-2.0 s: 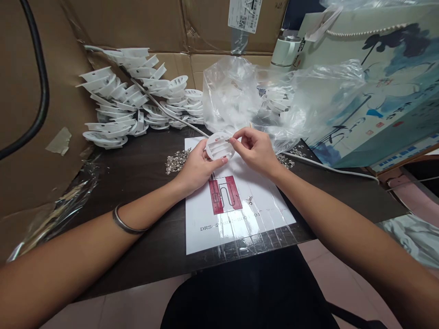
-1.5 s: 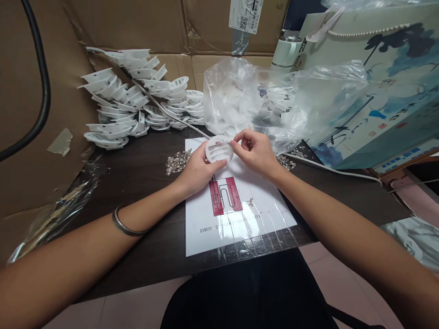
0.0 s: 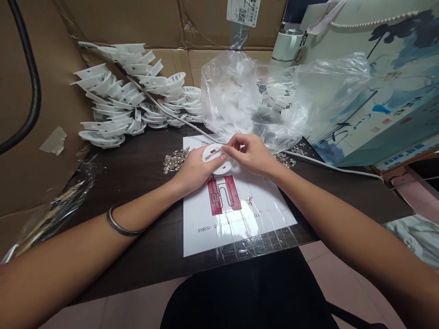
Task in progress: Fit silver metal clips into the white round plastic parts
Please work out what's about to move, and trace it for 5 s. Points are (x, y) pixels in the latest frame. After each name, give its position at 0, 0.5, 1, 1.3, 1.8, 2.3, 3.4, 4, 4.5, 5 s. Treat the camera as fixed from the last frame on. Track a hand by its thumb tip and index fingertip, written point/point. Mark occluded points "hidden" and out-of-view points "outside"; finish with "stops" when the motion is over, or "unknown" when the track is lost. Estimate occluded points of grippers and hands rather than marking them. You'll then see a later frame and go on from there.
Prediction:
small silver metal clip: (249, 199) (249, 199) (249, 199) (242, 197) (230, 142) (225, 144) (222, 148) (224, 153) stops
left hand: (229, 157)/(225, 159) (226, 146)/(219, 158) (223, 142)/(216, 159) (223, 142)/(214, 160) (223, 143)/(216, 159) (223, 143)/(219, 159) (222, 141)/(213, 161) (225, 144)/(217, 162) stops
right hand: (222, 148)/(228, 153) (240, 161)/(244, 162) (253, 203)/(244, 199) (245, 202)/(242, 199) (231, 144)/(231, 144) (225, 146)/(224, 145) (223, 153)/(232, 156) stops

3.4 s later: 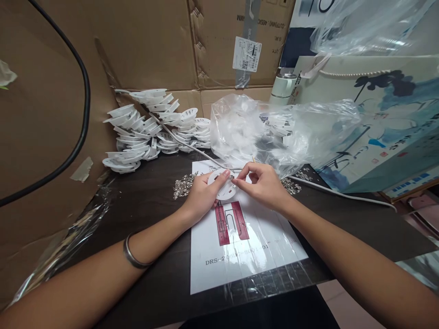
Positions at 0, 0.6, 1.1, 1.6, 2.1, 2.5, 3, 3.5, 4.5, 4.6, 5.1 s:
white round plastic part: (223, 185) (224, 187) (222, 186) (222, 187) (223, 186) (222, 185) (223, 186) (227, 189) (230, 193) stops
left hand: (232, 172)/(223, 189) (234, 174)/(227, 191) (235, 175)/(228, 187) (234, 174)/(226, 189) (233, 173)/(226, 188) (232, 172)/(222, 189) (233, 173)/(223, 189) (235, 177)/(231, 191) (239, 183)/(238, 193) stops
right hand: (233, 182)/(241, 184) (233, 185)/(242, 187) (232, 185)/(239, 186) (231, 183)/(239, 186) (230, 184)/(239, 185) (238, 179)/(243, 182) (236, 196)/(243, 196) (246, 154)/(250, 160) (244, 157)/(261, 163) stops

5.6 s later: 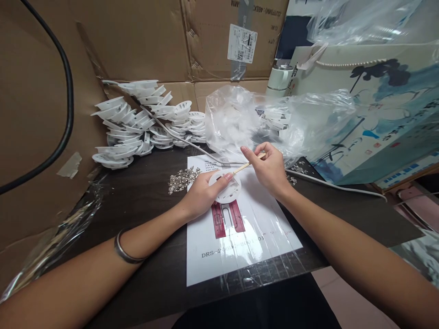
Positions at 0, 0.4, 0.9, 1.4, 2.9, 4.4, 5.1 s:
thin wooden stick: (249, 164) (249, 166) (249, 166) (249, 166) (247, 167) (249, 166) (259, 163)
left hand: (235, 174)/(232, 187) (236, 177)/(234, 186) (238, 180)/(233, 188) (239, 180)/(232, 189) (236, 179)/(230, 191) (239, 186)/(236, 185) (237, 182)/(235, 184)
right hand: (240, 148)/(256, 156) (238, 150)/(253, 158) (237, 150)/(254, 158) (237, 150)/(253, 159) (236, 153)/(251, 162) (240, 150)/(256, 159) (243, 151)/(259, 165)

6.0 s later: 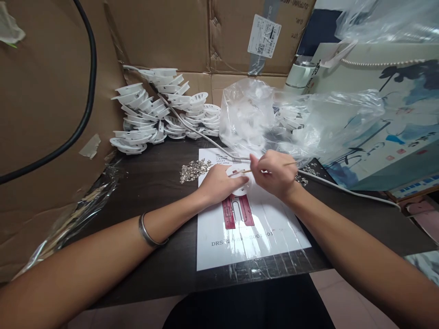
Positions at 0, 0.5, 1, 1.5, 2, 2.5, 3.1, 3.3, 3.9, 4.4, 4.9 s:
white round plastic part: (239, 179) (240, 181) (240, 181) (241, 181) (240, 182) (237, 175) (236, 175) (236, 173) stops
thin wooden stick: (268, 168) (267, 160) (265, 161) (265, 161) (263, 162) (259, 179) (260, 181) (259, 177) (264, 161) (265, 155) (264, 156)
left hand: (248, 178)/(238, 183) (255, 179)/(251, 180) (254, 178)/(249, 181) (254, 171)/(245, 184) (253, 173)/(241, 184) (248, 163)/(240, 178) (245, 161)/(236, 177) (244, 161)/(237, 177) (242, 161)/(236, 174) stops
right hand: (252, 157)/(263, 172) (265, 141)/(277, 152) (262, 143)/(273, 155) (260, 146)/(270, 157) (260, 145)/(271, 157) (246, 171)/(255, 177) (246, 179)/(247, 183) (246, 167)/(247, 170) (247, 159)/(245, 152) (246, 161)/(247, 162) (247, 164)/(246, 164)

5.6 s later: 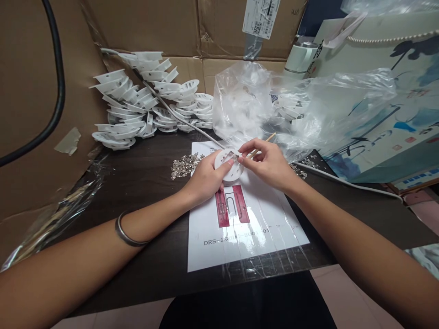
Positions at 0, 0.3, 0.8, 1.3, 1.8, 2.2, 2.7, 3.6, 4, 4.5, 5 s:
white round plastic part: (229, 165) (228, 166) (227, 168) (228, 169) (228, 170) (229, 171) (229, 172) (230, 174) (231, 174) (231, 174) (234, 178)
thin wooden stick: (259, 151) (257, 151) (255, 152) (255, 154) (253, 157) (251, 162) (250, 164) (249, 167) stops
left hand: (235, 160)/(234, 164) (238, 160)/(235, 165) (242, 162)/(238, 166) (241, 160)/(235, 174) (241, 162)/(236, 173) (240, 164)/(235, 173) (240, 165)/(235, 174) (240, 167)/(234, 177) (240, 168)/(235, 178) (240, 169)/(235, 179) (242, 172)/(236, 183)
right hand: (237, 160)/(238, 155) (236, 162)/(238, 158) (235, 166)/(238, 160) (237, 166)/(240, 160) (236, 167)/(239, 161) (234, 168)/(240, 163) (229, 168)/(241, 165) (234, 173)/(240, 167) (234, 172)/(240, 167) (232, 174)/(240, 167) (240, 178)/(239, 171)

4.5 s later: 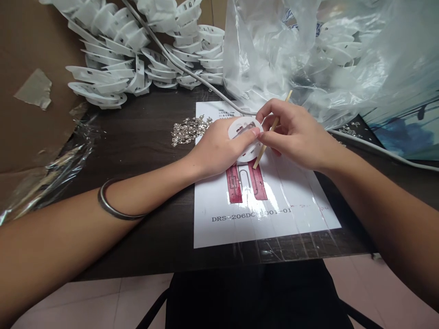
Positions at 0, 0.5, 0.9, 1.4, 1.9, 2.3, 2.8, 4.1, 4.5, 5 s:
white round plastic part: (246, 139) (249, 144) (247, 140) (246, 137) (247, 138) (247, 136) (247, 136) (254, 139) stops
thin wooden stick: (272, 129) (274, 131) (272, 128) (273, 122) (277, 114) (296, 112) (302, 106) (307, 103) (307, 102) (312, 99)
left hand: (259, 131)/(251, 145) (260, 136)/(252, 151) (262, 132)/(254, 145) (263, 127)/(257, 140) (259, 130)/(252, 142) (266, 130)/(254, 143) (272, 135)/(254, 142) (279, 142)/(261, 147) (278, 143)/(261, 147) (273, 137)/(261, 146)
right hand: (248, 137)/(259, 129) (257, 145)/(257, 135) (252, 137)/(261, 130) (261, 123)/(259, 113) (274, 90)/(280, 101) (275, 85)/(295, 109) (286, 69)/(302, 104) (284, 75)/(308, 101) (284, 73)/(299, 102) (287, 71)/(300, 99)

